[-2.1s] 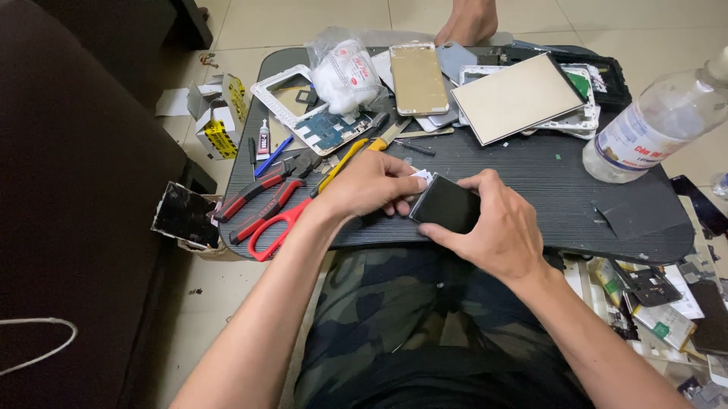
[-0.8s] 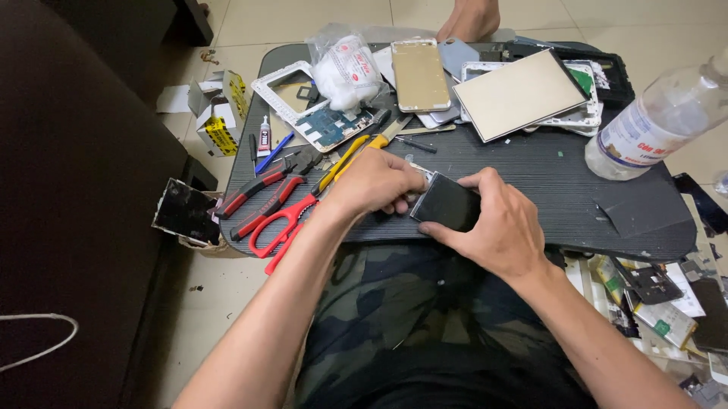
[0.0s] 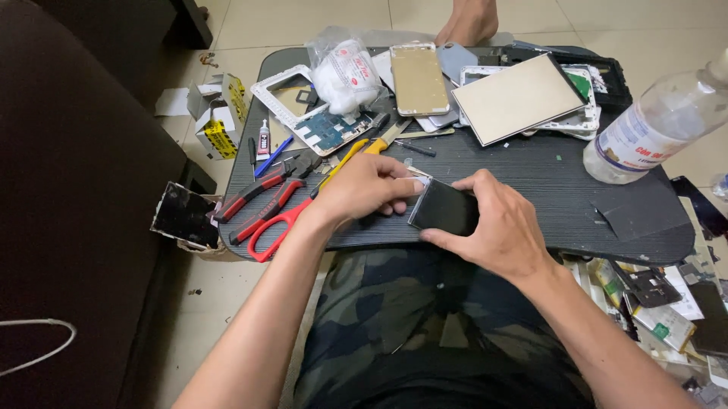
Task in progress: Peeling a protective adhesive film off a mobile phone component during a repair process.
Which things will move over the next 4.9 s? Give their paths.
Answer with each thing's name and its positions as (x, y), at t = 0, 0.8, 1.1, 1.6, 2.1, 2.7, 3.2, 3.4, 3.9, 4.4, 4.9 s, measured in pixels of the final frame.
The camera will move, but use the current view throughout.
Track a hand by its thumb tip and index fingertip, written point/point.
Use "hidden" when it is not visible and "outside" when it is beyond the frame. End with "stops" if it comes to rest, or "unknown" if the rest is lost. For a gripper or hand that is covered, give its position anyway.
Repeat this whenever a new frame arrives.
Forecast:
clear adhesive film with white label: (422, 183) (420, 183) (419, 183) (419, 186) (418, 190) (417, 197) (414, 197) (414, 199) (416, 201) (415, 193) (422, 182)
left hand: (417, 188)/(412, 188) (413, 178)/(416, 172) (412, 182)/(413, 176) (414, 188)/(414, 184) (408, 193)/(415, 193) (411, 201)/(415, 203) (404, 205)/(406, 192) (403, 202)/(408, 195) (406, 203)/(411, 200) (409, 194)/(416, 198) (411, 184)/(421, 183)
right hand: (429, 235)/(459, 185) (432, 233)/(456, 186) (431, 231)/(459, 184) (429, 231)/(459, 185) (428, 232)/(461, 186) (430, 234)/(459, 187) (431, 233)/(460, 185) (429, 238)/(461, 185) (432, 232)/(460, 182) (426, 226)/(451, 178) (427, 216)/(460, 171)

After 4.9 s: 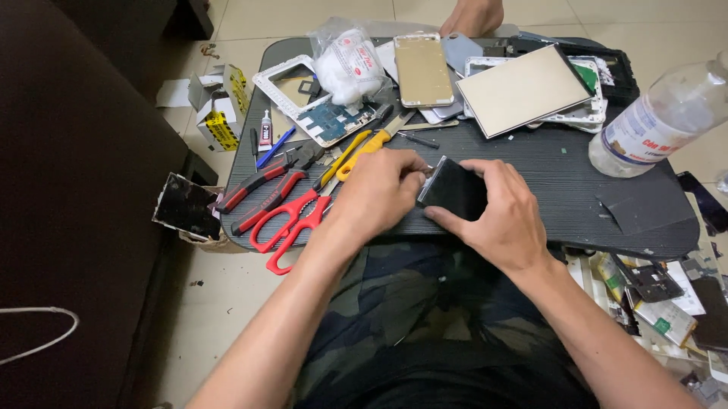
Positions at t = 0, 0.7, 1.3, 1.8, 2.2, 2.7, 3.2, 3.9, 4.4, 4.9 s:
clear adhesive film with white label: (427, 175) (424, 183) (423, 179) (418, 180) (417, 182) (415, 179) (418, 183) (420, 182) (408, 160) hidden
left hand: (416, 177)/(426, 176) (414, 181)/(420, 177) (411, 180)/(417, 179) (410, 183)/(419, 189) (407, 183)/(417, 188) (406, 180)/(410, 189) (411, 191)/(414, 194) (409, 185)/(413, 185) (400, 178)/(401, 173) (417, 164)/(420, 164)
right hand: (432, 210)/(465, 164) (429, 209)/(455, 161) (423, 214)/(444, 162) (427, 214)/(431, 164) (429, 213)/(430, 159) (429, 214)/(439, 161) (428, 212)/(437, 161) (426, 214)/(438, 159) (428, 205)/(442, 148) (428, 203)/(441, 146)

